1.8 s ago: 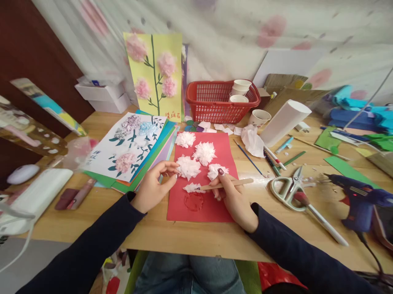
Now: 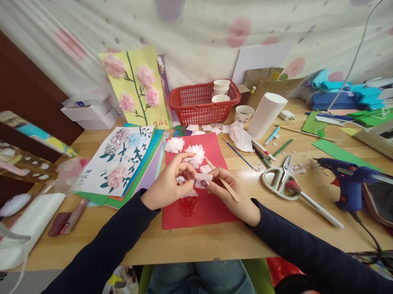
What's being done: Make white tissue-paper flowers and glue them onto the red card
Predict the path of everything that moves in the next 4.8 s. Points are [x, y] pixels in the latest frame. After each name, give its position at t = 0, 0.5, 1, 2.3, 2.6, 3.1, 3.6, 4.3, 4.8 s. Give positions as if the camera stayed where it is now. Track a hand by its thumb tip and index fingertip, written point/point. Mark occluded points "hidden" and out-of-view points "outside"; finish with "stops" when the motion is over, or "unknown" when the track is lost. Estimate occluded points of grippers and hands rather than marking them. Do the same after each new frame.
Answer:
left hand: [195, 181]/[195, 158] [199, 183]/[199, 178] [192, 180]/[199, 183] [186, 181]/[189, 188] [187, 182]/[193, 191] [187, 174]/[190, 169] [198, 180]/[198, 182] [203, 182]/[206, 182] [195, 179]/[202, 181]
right hand: [203, 183]/[209, 184] [205, 179]/[207, 180] [206, 178]/[206, 177] [203, 184]/[212, 179] [207, 177]/[211, 180] [204, 181]/[216, 180] [202, 184]/[214, 183] [206, 185]/[215, 183] [208, 184]/[218, 181]

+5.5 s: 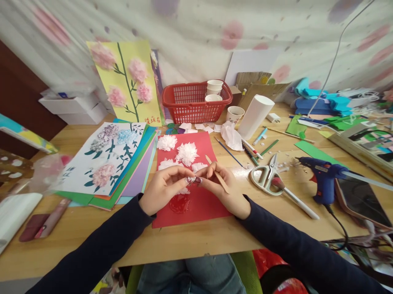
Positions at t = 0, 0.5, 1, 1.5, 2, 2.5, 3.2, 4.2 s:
wooden craft stick: [217, 174] [219, 175] [210, 191] [200, 194] [198, 194] [198, 193] [203, 186] [208, 180]
small white tissue square: [193, 179] [191, 179] [168, 196] hidden hidden hidden hidden [162, 195]
left hand: [192, 179]/[193, 177] [192, 181]/[186, 175] [166, 196]/[163, 185] [166, 194]/[168, 185] [168, 194]/[170, 185] [169, 194]/[171, 185] [168, 191]/[171, 185] [160, 200]/[160, 201]
right hand: [198, 179]/[211, 178] [197, 179]/[211, 181] [216, 172]/[189, 189] [186, 186]/[190, 200] [185, 186]/[191, 201] [184, 185]/[192, 200] [191, 175]/[193, 190] [199, 170]/[199, 184]

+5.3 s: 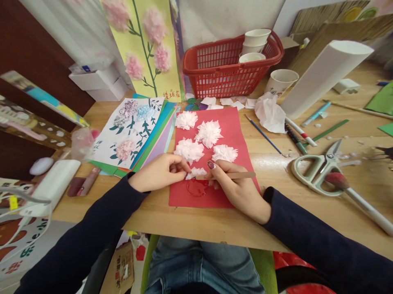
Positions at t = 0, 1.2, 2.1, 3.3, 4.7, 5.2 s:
wooden craft stick: [225, 176] [200, 164] [231, 159] [257, 173] [237, 171] [239, 174]
small white tissue square: hidden hidden hidden [205, 162] [207, 167] [210, 172]
left hand: [186, 174]/[189, 175] [179, 191]/[182, 174] [172, 163]/[170, 161] [199, 168]/[198, 157] [194, 171]/[197, 166] [197, 172]/[200, 170]
right hand: [209, 163]/[210, 183] [185, 154]/[195, 173] [232, 137]/[226, 158] [248, 151]/[235, 178] [218, 170]/[209, 166] [215, 173]/[215, 173]

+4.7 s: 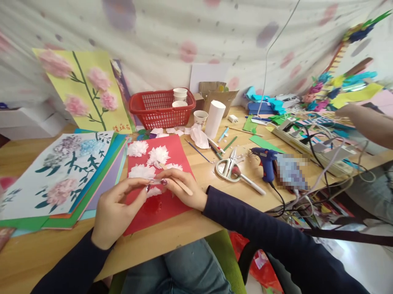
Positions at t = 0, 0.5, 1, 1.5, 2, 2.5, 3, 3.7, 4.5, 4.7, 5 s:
wooden craft stick: [176, 179] [178, 180] [179, 180] [179, 180] [179, 181] [177, 181] [177, 179] [174, 191] [170, 189] [163, 182] [168, 180]
small white tissue square: [155, 182] [157, 186] [155, 184] [155, 183] [154, 188] [155, 189] [144, 195] [151, 192] hidden hidden hidden
left hand: [144, 188]/[147, 184] [148, 189]/[151, 187] [150, 189]/[151, 183] [153, 188]/[151, 189] [153, 187]/[152, 182] [153, 190]/[150, 176] [143, 196]/[142, 180] [148, 195]/[150, 174] [139, 205]/[141, 182] [141, 208]/[144, 181] [136, 214]/[139, 184]
right hand: [160, 181]/[157, 181] [159, 184]/[162, 186] [161, 184]/[163, 185] [161, 185]/[163, 185] [158, 188]/[166, 185] [159, 188]/[165, 187] [180, 167]/[162, 178] [161, 182]/[167, 198] [154, 178]/[164, 196] [145, 173]/[156, 190] [152, 168]/[161, 186]

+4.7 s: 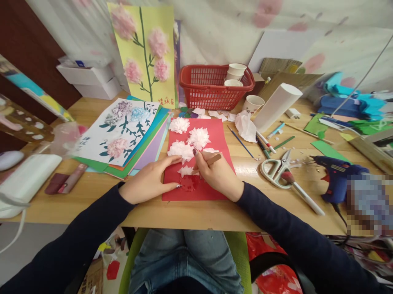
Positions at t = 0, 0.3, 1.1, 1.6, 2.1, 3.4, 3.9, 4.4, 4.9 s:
wooden craft stick: [206, 165] [214, 164] [218, 164] [219, 164] [217, 165] [215, 165] [216, 165] [216, 164] [223, 158]
small white tissue square: hidden hidden hidden hidden [148, 155] [151, 151] [151, 148] [151, 151] [151, 145]
left hand: [179, 183]/[184, 158] [174, 186]/[179, 160] [112, 137]/[112, 124] [128, 139]/[120, 131] [147, 157]/[146, 150] [150, 153]/[149, 155] [149, 145]/[148, 148] [148, 146]/[147, 149] [148, 141]/[146, 142]
right hand: [192, 151]/[197, 170] [202, 148]/[202, 168] [219, 148]/[214, 164] [219, 148]/[214, 164] [218, 148]/[214, 164] [215, 148]/[211, 165] [215, 149]/[211, 165] [216, 148]/[211, 164] [221, 144]/[208, 154]

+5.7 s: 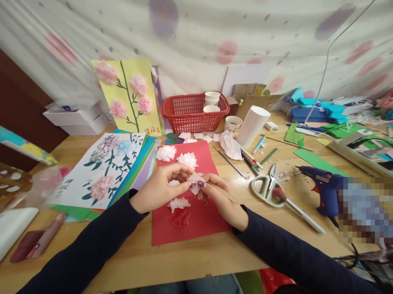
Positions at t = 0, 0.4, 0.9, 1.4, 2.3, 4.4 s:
wooden craft stick: [218, 189] [215, 185] [215, 188] [215, 189] [213, 178] hidden
small white tissue square: [195, 183] [194, 181] [193, 185] [191, 179] [182, 169] [183, 199]
left hand: [194, 184]/[196, 177] [184, 182]/[191, 183] [184, 184]/[190, 187] [188, 183]/[189, 182] [185, 171]/[185, 172] [179, 198]/[182, 203]
right hand: [199, 181]/[200, 192] [201, 180]/[200, 188] [196, 182]/[197, 190] [198, 182]/[196, 188] [205, 172]/[199, 179] unknown

